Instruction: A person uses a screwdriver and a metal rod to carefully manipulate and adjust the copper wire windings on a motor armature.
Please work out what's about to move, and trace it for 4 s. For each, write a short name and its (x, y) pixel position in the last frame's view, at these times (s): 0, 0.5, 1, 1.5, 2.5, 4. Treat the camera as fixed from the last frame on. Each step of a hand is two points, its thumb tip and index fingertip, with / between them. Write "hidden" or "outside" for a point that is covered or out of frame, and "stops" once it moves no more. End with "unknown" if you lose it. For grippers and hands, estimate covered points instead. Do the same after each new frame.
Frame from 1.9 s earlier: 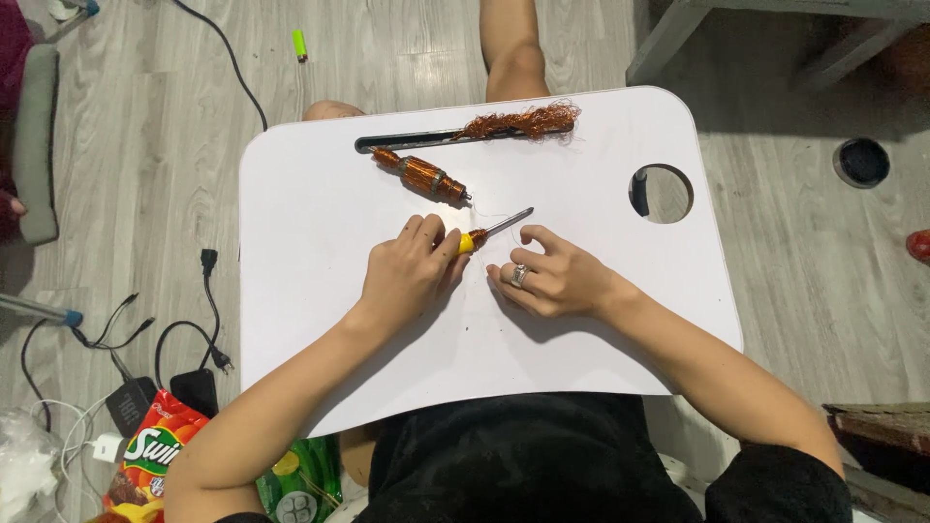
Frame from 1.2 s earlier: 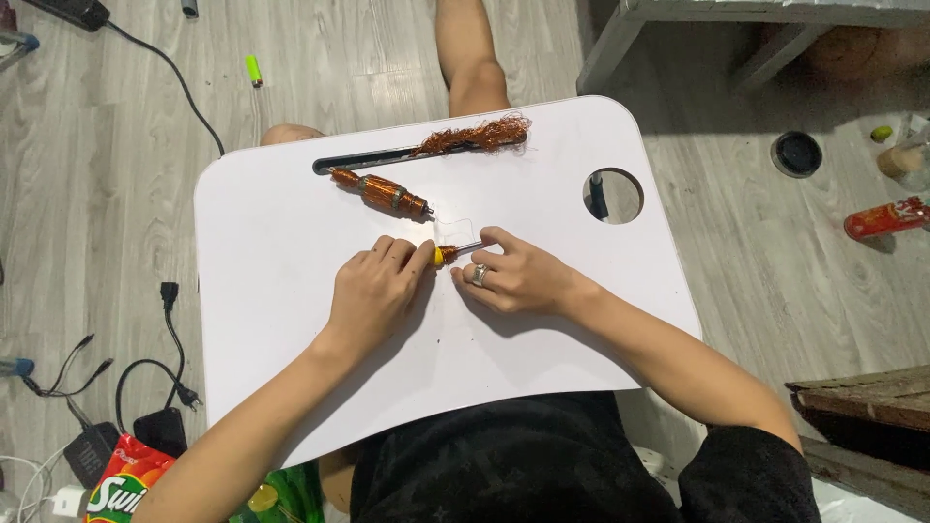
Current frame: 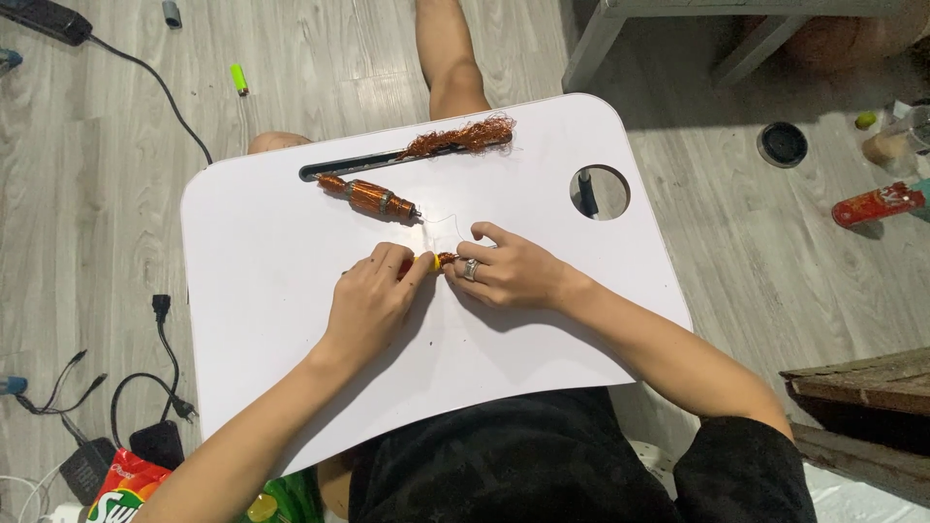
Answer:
yellow and red handled screwdriver: (436, 261) (434, 264) (421, 254) (426, 254) (425, 256) (410, 261)

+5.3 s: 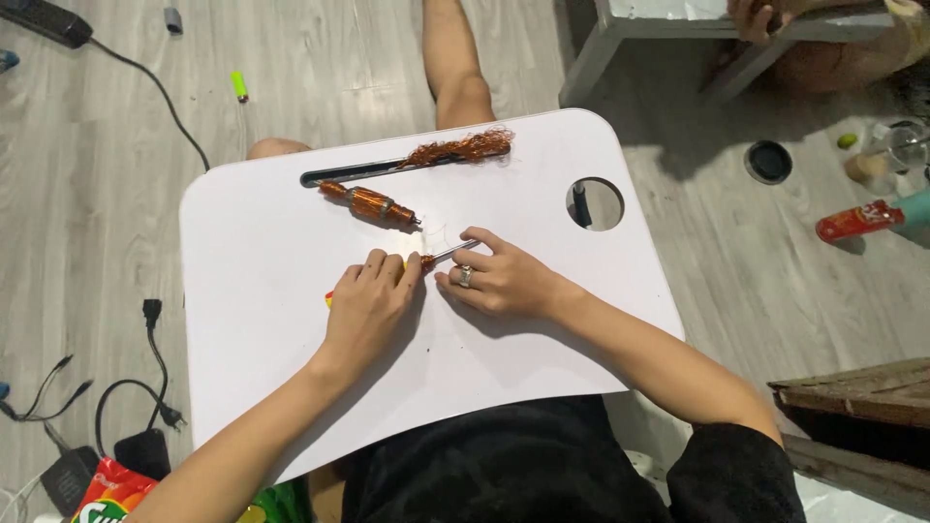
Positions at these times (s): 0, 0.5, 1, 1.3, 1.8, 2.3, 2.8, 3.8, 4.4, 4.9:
yellow and red handled screwdriver: (418, 264) (422, 268) (423, 268) (422, 271) (420, 274) (422, 267) (426, 265) (411, 269) (388, 267) (388, 262)
thin copper wire strand: (440, 232) (448, 229) (448, 228) (450, 230) (437, 236) (437, 236) (439, 231) (441, 247) (438, 243) (460, 246)
left hand: (406, 278)/(417, 256) (406, 278)/(416, 259) (403, 281)/(414, 262) (407, 279)/(415, 263) (413, 276)/(414, 263) (415, 270)/(418, 260) (415, 272)/(420, 261) (410, 277)/(414, 255) (383, 269)/(395, 259) (374, 264)/(386, 255)
right hand: (441, 281)/(443, 282) (444, 279)/(446, 278) (446, 277)/(444, 273) (445, 281)/(443, 278) (445, 286)/(445, 289) (441, 288)/(447, 289) (449, 260)/(445, 267) (444, 277)/(440, 279) (456, 285)/(438, 279) (456, 297)/(426, 287)

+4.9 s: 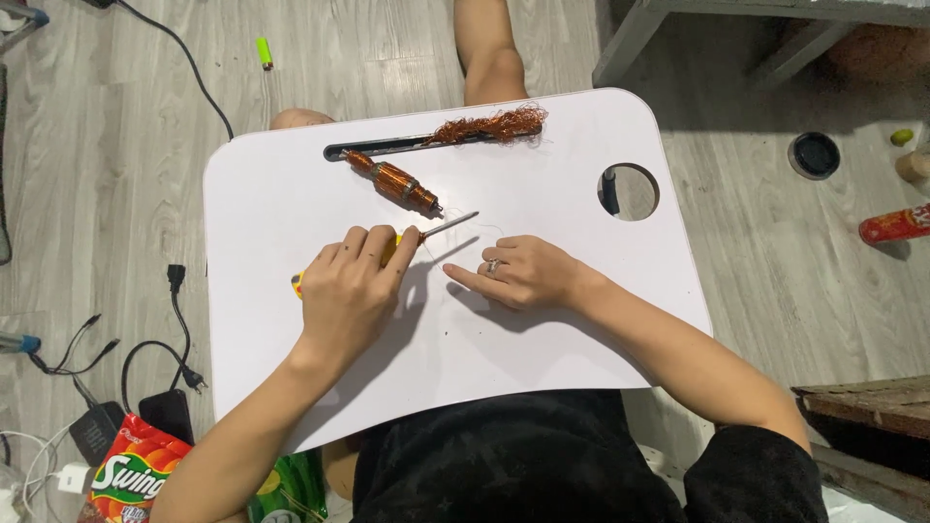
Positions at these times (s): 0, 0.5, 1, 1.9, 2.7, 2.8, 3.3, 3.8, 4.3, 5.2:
yellow and red handled screwdriver: (410, 240) (455, 294) (467, 312) (408, 232) (460, 317) (457, 309) (406, 238) (457, 331) (400, 229) (409, 237)
thin copper wire strand: (484, 227) (476, 221) (486, 218) (488, 214) (487, 205) (489, 201) (476, 214) (480, 216) (473, 218) (484, 228)
left hand: (395, 241)/(409, 232) (459, 304)/(465, 284) (465, 327)/(460, 279) (406, 249)/(428, 244) (460, 339)/(472, 288) (458, 328)/(465, 304) (409, 242)/(419, 213) (458, 346)/(472, 295) (395, 239)/(420, 234) (409, 249)/(421, 241)
right hand: (478, 279)/(447, 267) (474, 265)/(467, 273) (484, 253)/(487, 255) (480, 260)/(483, 269) (469, 251)/(500, 253) (472, 253)/(501, 251) (470, 260)/(476, 268) (468, 255)/(490, 251) (470, 262)/(474, 270) (480, 256)/(496, 264)

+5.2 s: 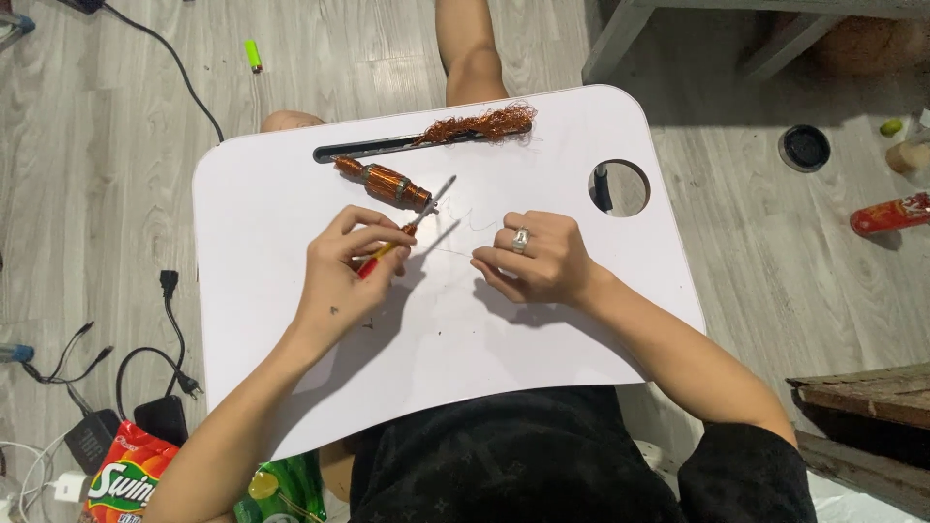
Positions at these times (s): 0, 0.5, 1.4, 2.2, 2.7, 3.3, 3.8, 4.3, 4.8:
yellow and red handled screwdriver: (403, 235) (451, 320) (435, 269) (457, 304) (427, 251) (455, 309) (422, 246) (415, 249) (419, 254)
thin copper wire strand: (477, 225) (471, 214) (468, 216) (490, 203) (473, 229) (479, 207) (463, 236) (479, 200) (483, 195)
left hand: (403, 248)/(414, 240) (444, 336)/(450, 276) (442, 281)/(430, 244) (454, 319)/(456, 298) (426, 257)/(435, 254) (457, 324)/(456, 278) (424, 258)/(430, 250) (417, 259)/(423, 256) (414, 264)/(424, 263)
right hand: (473, 253)/(489, 261) (476, 250)/(486, 256) (473, 258)/(473, 267) (465, 268)/(512, 259) (469, 269)/(470, 272) (467, 258)/(501, 259) (469, 260)/(482, 267) (470, 248)/(469, 254) (480, 229)/(500, 231)

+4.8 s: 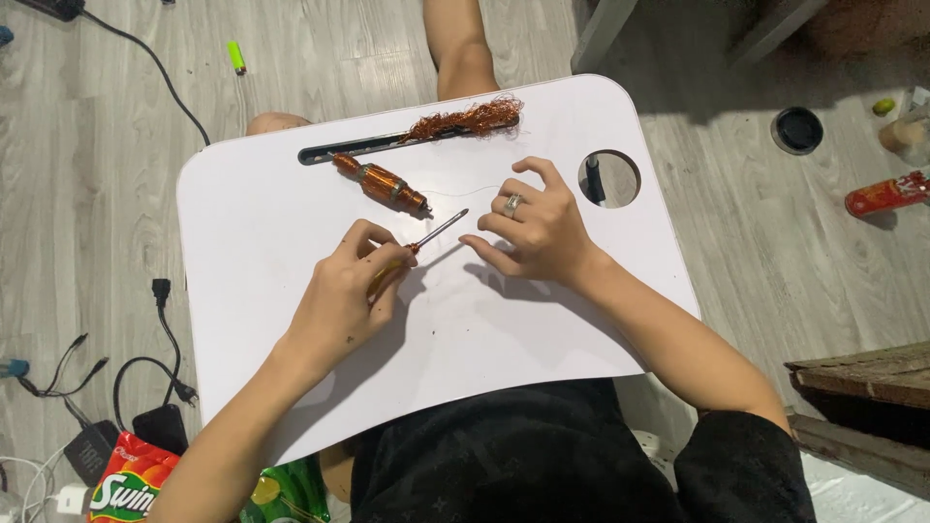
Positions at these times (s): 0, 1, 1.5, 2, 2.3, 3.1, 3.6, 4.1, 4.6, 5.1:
yellow and red handled screwdriver: (405, 254) (401, 277) (451, 330) (437, 298) (428, 279) (382, 227) (444, 299) (449, 314) (450, 320) (441, 298)
thin copper wire strand: (468, 192) (458, 213) (467, 202) (468, 197) (470, 194) (459, 220) (469, 205) (473, 215) stops
left hand: (400, 264)/(410, 263) (401, 292)/(401, 285) (452, 340)/(451, 285) (443, 315)/(442, 284) (429, 295)/(430, 266) (393, 241)/(388, 222) (446, 318)/(449, 289) (448, 334)/(456, 263) (443, 339)/(454, 289) (441, 315)/(445, 295)
right hand: (467, 226)/(487, 228) (467, 244)/(464, 252) (463, 240)/(478, 242) (467, 222)/(496, 235) (472, 217)/(502, 229) (459, 264)/(471, 272) (466, 249)/(480, 258) (458, 252)/(491, 250) stops

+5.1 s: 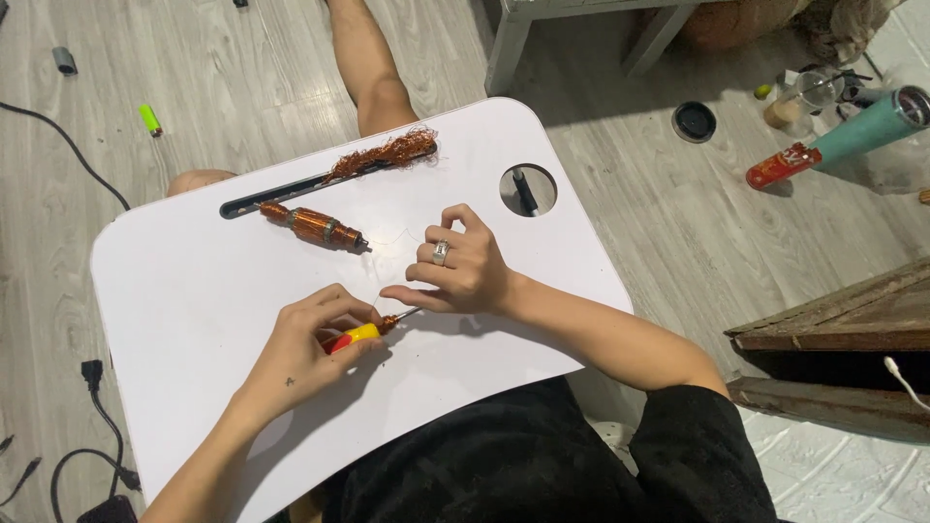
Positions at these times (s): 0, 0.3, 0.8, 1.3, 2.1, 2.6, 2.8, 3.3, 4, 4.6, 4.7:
yellow and red handled screwdriver: (376, 328) (353, 304) (317, 272) (365, 313) (379, 326) (371, 309) (370, 306) (369, 312) (342, 289) (357, 298) (356, 303)
thin copper wire strand: (394, 250) (400, 235) (382, 244) (387, 245) (395, 230) (398, 228) (400, 227) (395, 235) (377, 283) (370, 243) (372, 258)
left hand: (378, 345)/(380, 325) (357, 320)/(362, 308) (321, 283)/(331, 272) (362, 329)/(373, 297) (383, 340)/(380, 312) (369, 315)/(376, 294) (374, 321)/(377, 294) (368, 316)/(386, 298) (356, 298)/(353, 265) (353, 305)/(365, 280) (357, 309)/(369, 285)
right hand: (381, 286)/(418, 278) (391, 272)/(411, 273) (393, 292)/(384, 299) (402, 278)/(387, 280) (384, 299)/(428, 283) (389, 292)/(425, 279) (390, 292)/(426, 276) (381, 309)/(412, 290) (382, 298)/(392, 300) stops

